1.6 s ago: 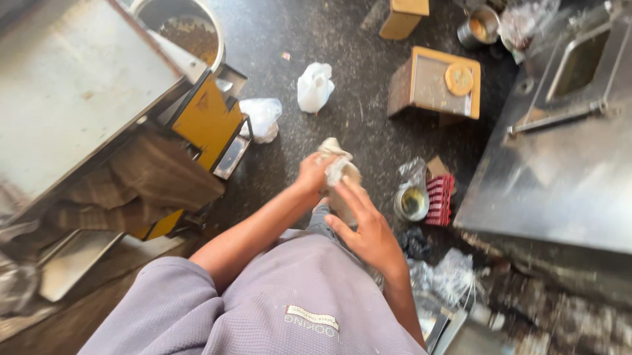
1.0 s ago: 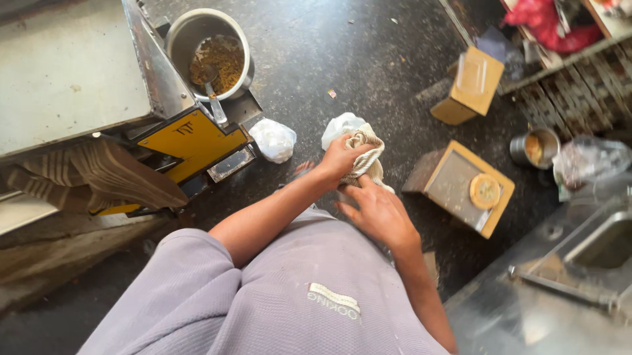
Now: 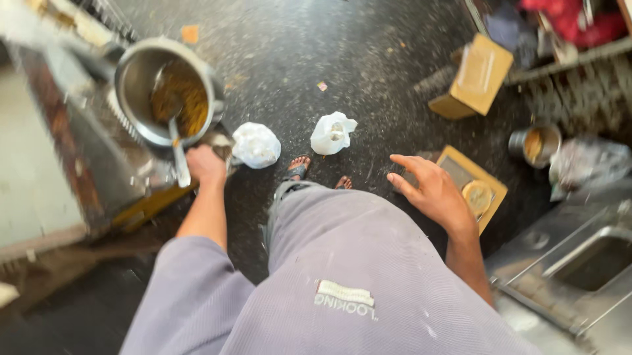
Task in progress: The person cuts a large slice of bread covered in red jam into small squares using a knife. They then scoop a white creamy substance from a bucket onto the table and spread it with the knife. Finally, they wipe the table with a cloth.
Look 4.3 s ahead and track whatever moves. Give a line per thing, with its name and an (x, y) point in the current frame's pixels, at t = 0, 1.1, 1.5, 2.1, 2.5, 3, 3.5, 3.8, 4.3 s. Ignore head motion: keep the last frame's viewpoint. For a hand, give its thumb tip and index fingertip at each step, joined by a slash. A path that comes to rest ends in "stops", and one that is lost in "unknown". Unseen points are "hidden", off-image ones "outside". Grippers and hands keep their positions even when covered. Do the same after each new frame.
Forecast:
left hand: (211, 156)/(207, 156) (237, 173)/(216, 150) (233, 158)/(206, 151) (374, 114)/(377, 115) (497, 69)/(527, 90) (504, 150)/(485, 150) (574, 119)/(576, 122) (441, 140)/(432, 134) (377, 174)/(364, 146)
right hand: (390, 180)/(393, 159) (398, 196)/(404, 176) (399, 194)/(405, 172) (442, 159)/(471, 110) (448, 146)/(469, 122) outside (438, 231)/(438, 229) (439, 226)/(442, 222) (433, 200)/(432, 189)

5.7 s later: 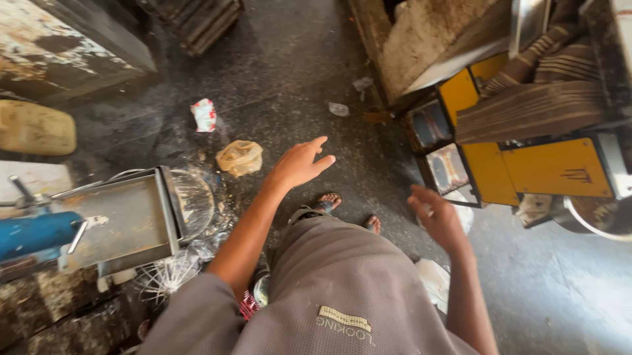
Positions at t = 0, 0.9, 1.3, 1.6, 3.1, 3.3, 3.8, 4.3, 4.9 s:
left hand: (335, 159)/(324, 135) (384, 115)/(342, 29) (402, 154)/(380, 86) (396, 202)/(390, 160) (497, 277)/(513, 260) (488, 280)/(502, 263) (494, 250)/(499, 230) (522, 312)/(532, 302) outside
right hand: (412, 202)/(414, 189) (420, 221)/(418, 206) (412, 228)/(410, 214) (421, 227)/(421, 213) (463, 310)/(466, 302) (488, 307)/(490, 301) (531, 311)/(531, 304) outside outside

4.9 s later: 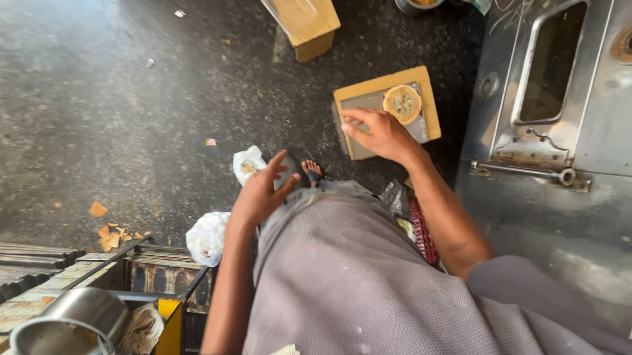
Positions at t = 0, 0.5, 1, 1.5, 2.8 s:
left hand: (297, 177)/(283, 151) outside outside outside outside
right hand: (346, 128)/(344, 115) (341, 25)/(343, 19) outside outside outside

